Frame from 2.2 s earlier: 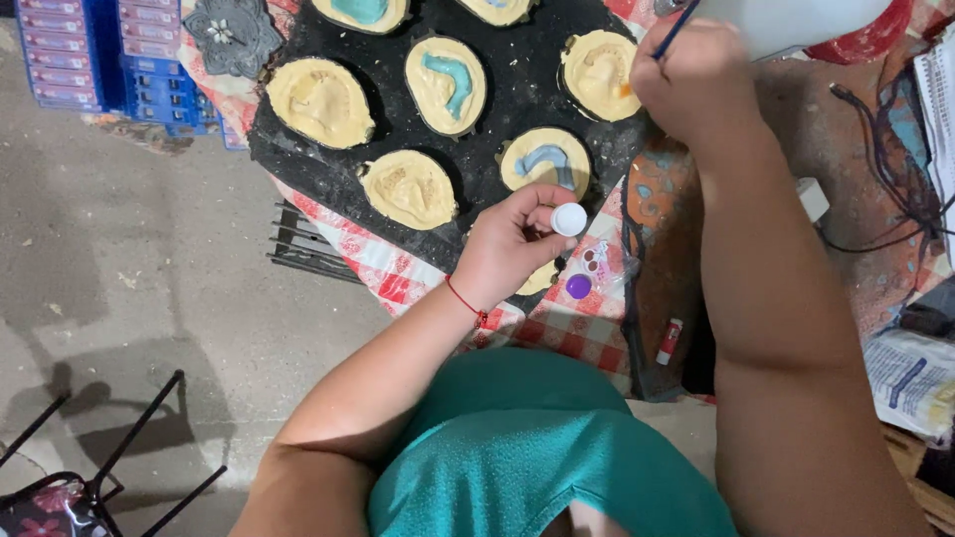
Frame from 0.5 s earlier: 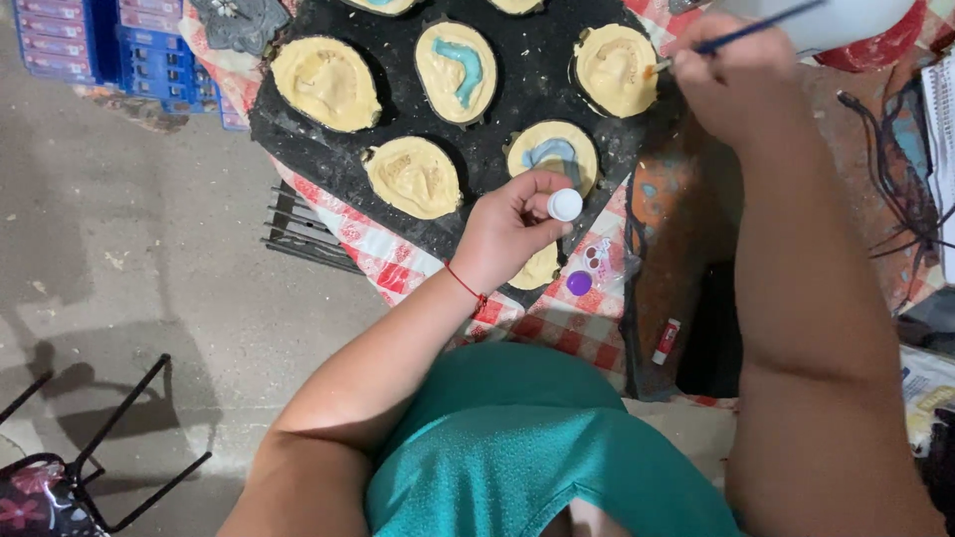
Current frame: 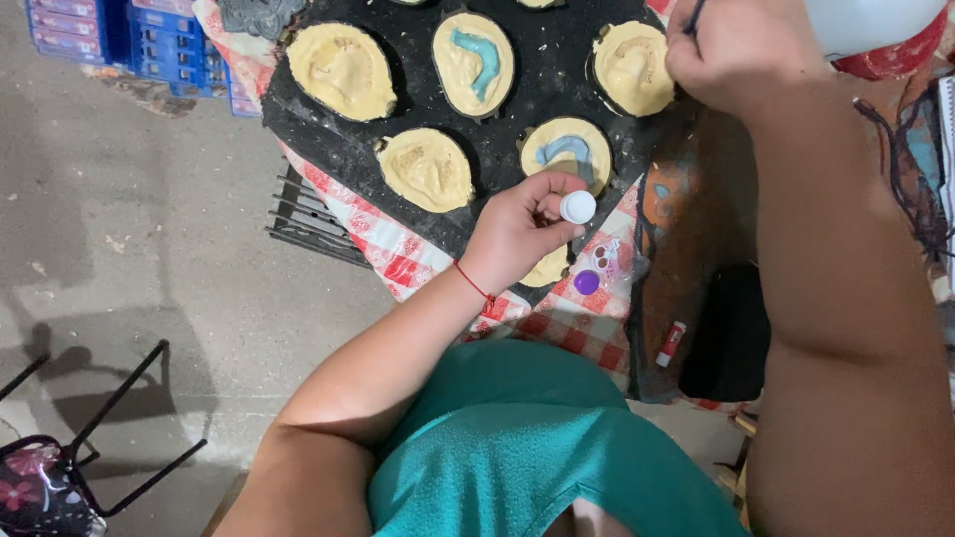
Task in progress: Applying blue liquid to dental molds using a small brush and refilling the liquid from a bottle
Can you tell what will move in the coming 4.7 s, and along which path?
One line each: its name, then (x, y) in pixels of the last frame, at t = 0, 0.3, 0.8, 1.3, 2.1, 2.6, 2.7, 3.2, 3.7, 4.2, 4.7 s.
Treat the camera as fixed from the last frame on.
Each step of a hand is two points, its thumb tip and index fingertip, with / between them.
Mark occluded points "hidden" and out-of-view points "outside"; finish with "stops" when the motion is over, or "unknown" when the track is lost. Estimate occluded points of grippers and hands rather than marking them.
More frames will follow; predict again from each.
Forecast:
blue-handled paintbrush: (692, 22) (706, 20) (694, 63) (676, 247) (716, 71) (719, 82) (704, 80) (710, 84) (708, 76) (700, 78) (708, 65)
right hand: (685, 46)/(689, 47) (690, 43)/(678, 44) (681, 59)/(669, 54) (637, 229)/(625, 213) (686, 49)/(672, 52) (685, 58)/(671, 59) (679, 58)/(666, 54) (678, 61)/(662, 56) (672, 57)/(656, 59) (671, 57)/(653, 52) (674, 47)/(652, 48)

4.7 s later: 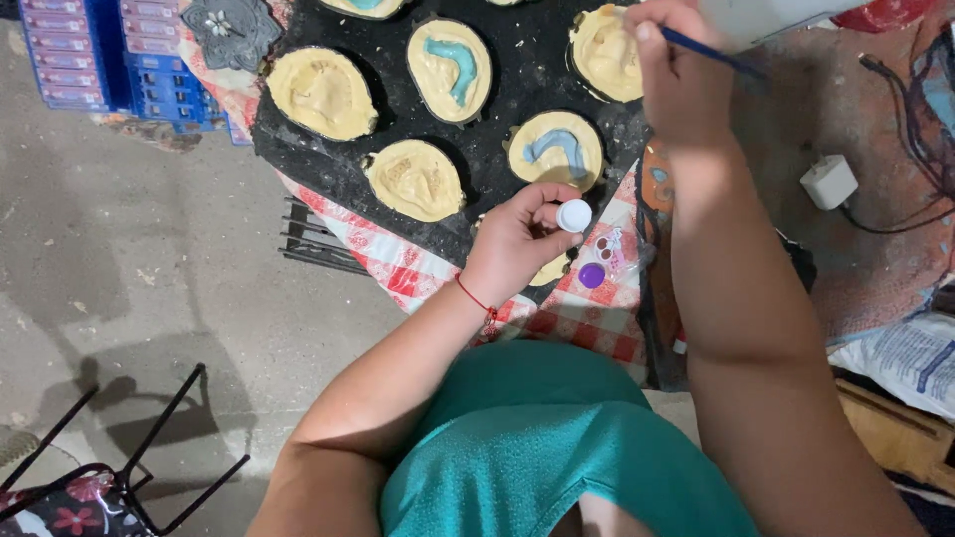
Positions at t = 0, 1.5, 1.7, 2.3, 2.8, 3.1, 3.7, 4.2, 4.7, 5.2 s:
blue-handled paintbrush: (686, 43) (662, 248) (665, 251) (681, 2) outside (678, 14) (701, 45) (659, 261) (734, 55) (704, 8)
small white bottle cap: (575, 216) (559, 188) (559, 189) (551, 196) (556, 197) (559, 198) (562, 201) (564, 199) (558, 206) (564, 209)
left hand: (579, 239)/(576, 200) (569, 210)/(559, 167) (567, 211)/(557, 169) (558, 217)/(550, 180) (563, 220)/(555, 182) (567, 223)/(560, 184) (569, 224)/(562, 185) (572, 220)/(564, 178) (565, 230)/(560, 193) (570, 233)/(566, 194)
right hand: (648, 29)/(627, 32) (603, 223)/(590, 205) (602, 224)/(588, 214) outside/(675, 17) outside/(698, 32) (653, 13)/(658, 50) (657, 49)/(652, 66) (591, 239)/(588, 230) (685, 52)/(688, 87) (661, 8)/(649, 28)

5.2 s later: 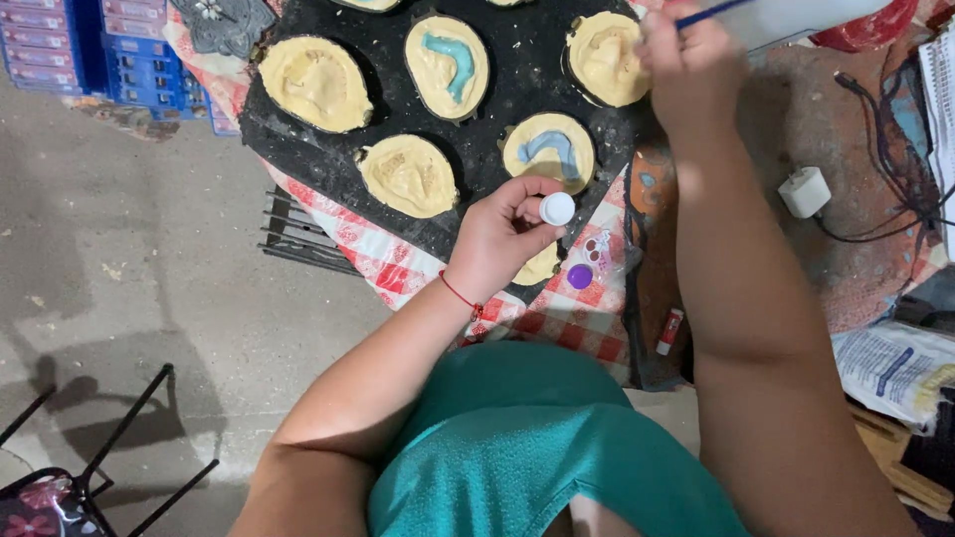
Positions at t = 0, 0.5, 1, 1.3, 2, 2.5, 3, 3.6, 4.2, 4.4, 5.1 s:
blue-handled paintbrush: (695, 18) (657, 12) (692, 19) (717, 48) (686, 60) (706, 36) (668, 19) (663, 12) (678, 46) (682, 48) (675, 50)
right hand: (655, 16)/(642, 35) (635, 22)/(636, 27) (648, 31)/(644, 36) (668, 42)/(647, 55) (636, 58)/(622, 61) (660, 48)/(655, 56) (641, 27)/(653, 38) outside/(684, 31) (640, 29)/(639, 40) (651, 35)/(641, 39) (633, 41)/(620, 39)

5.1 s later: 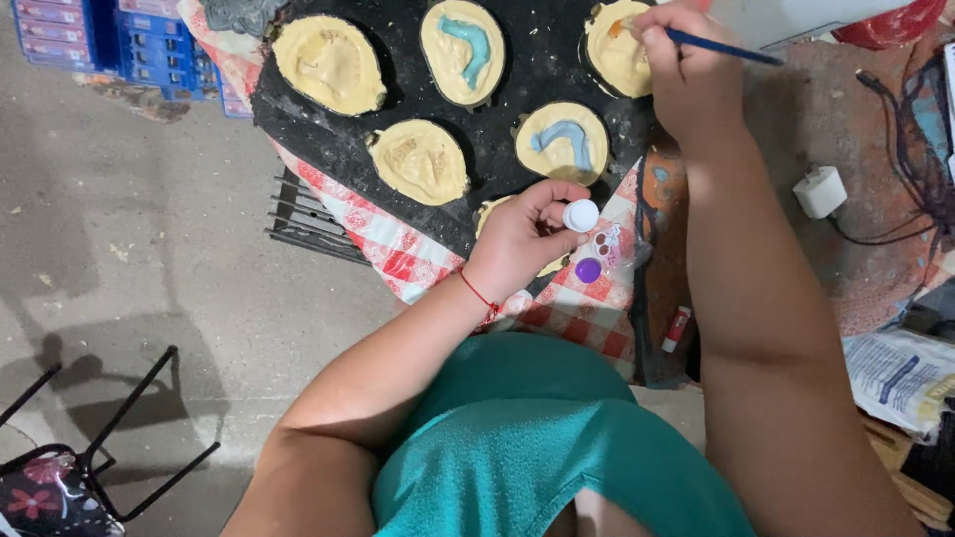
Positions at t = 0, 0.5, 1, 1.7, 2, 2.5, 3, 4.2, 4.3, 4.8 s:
blue-handled paintbrush: (697, 42) (674, 19) (652, 1) (721, 67) (711, 125) (686, 253) (688, 242) (715, 23) (702, 30) (696, 6)
small white bottle cap: (580, 215) (583, 218) (581, 216) (582, 218) (581, 211) (573, 195) (576, 197) (575, 208) (576, 210) (581, 214)
left hand: (584, 240)/(585, 199) (583, 240)/(587, 201) (584, 239)/(586, 197) (588, 241)/(587, 202) (586, 235)/(586, 195) (582, 218)/(579, 176) (579, 218)/(579, 178) (579, 233)/(578, 193) (581, 234)/(580, 195) (584, 238)/(585, 198)
right hand: (654, 32)/(641, 29) (651, 16)/(631, 31) outside (698, 51)/(680, 53) (681, 100)/(669, 98) (623, 231)/(610, 216) (612, 217)/(605, 210) (682, 35)/(679, 41) (668, 43)/(658, 54) (668, 16)/(684, 28)

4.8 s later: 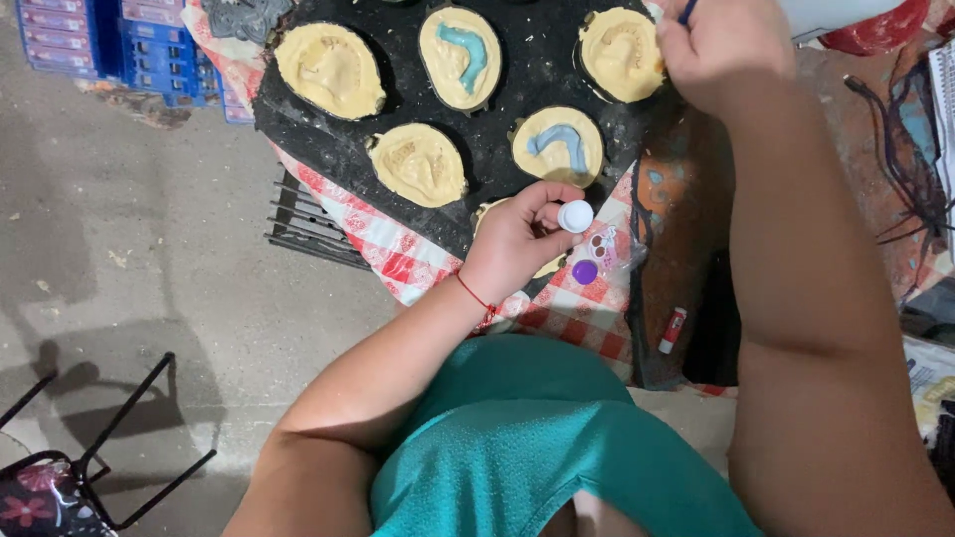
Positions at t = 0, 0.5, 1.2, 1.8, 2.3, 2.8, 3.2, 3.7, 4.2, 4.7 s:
blue-handled paintbrush: (686, 13) (664, 2) (694, 40) (688, 45) (698, 32) (707, 14) (714, 2) (732, 56) (698, 108) (692, 77)
right hand: (659, 24)/(675, 35) (648, 4)/(690, 25) (656, 28)/(648, 24) (648, 36)/(636, 32) (645, 32)/(629, 35) outside/(656, 1) outside/(683, 13) (698, 41)/(681, 38) (662, 84)/(646, 96) (646, 67)/(632, 69)

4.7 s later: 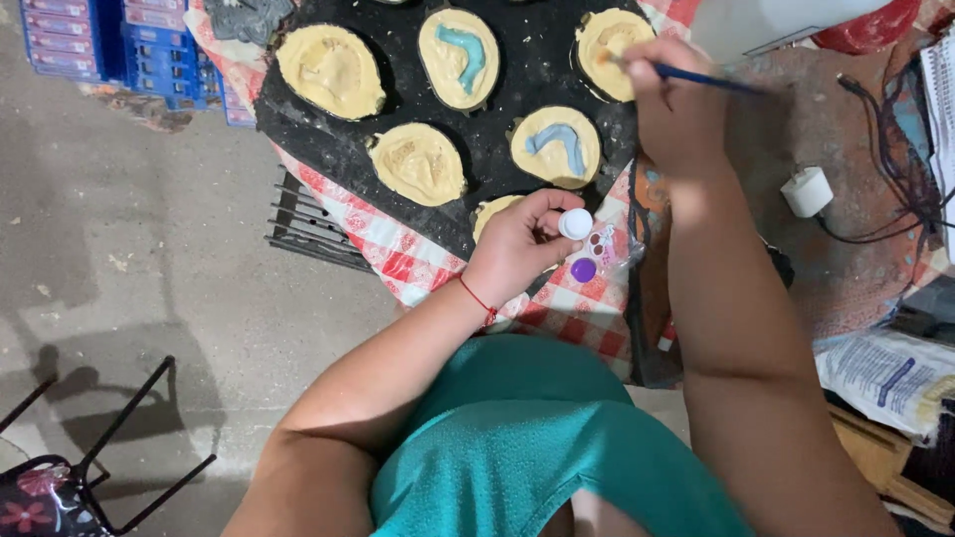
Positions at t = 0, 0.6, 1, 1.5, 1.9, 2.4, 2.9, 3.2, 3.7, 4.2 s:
blue-handled paintbrush: (683, 75) (720, 58) (657, 1) (672, 8) (675, 32) (726, 43) (730, 22) (714, 184) (643, 348) (672, 295)
small white bottle cap: (575, 224) (576, 224) (571, 222) (574, 221) (575, 224) (574, 224) (576, 235) (553, 240) (557, 269) (549, 274)
left hand: (577, 246)/(580, 208) (577, 245)/(581, 208) (573, 244)/(576, 208) (575, 244)/(577, 207) (576, 245)/(579, 209) (576, 248)/(580, 211) (577, 260)/(581, 220) (559, 263)/(558, 224) (562, 291)/(563, 251) (552, 291)/(555, 264)
right hand: (638, 65)/(624, 67) (666, 59)/(657, 82) outside/(667, 24) (649, 5)/(643, 14) (647, 39)/(654, 54) (677, 61)/(665, 71) (712, 13)/(701, 29) (673, 153)/(659, 153) (585, 316)/(577, 293) (609, 274)/(598, 277)

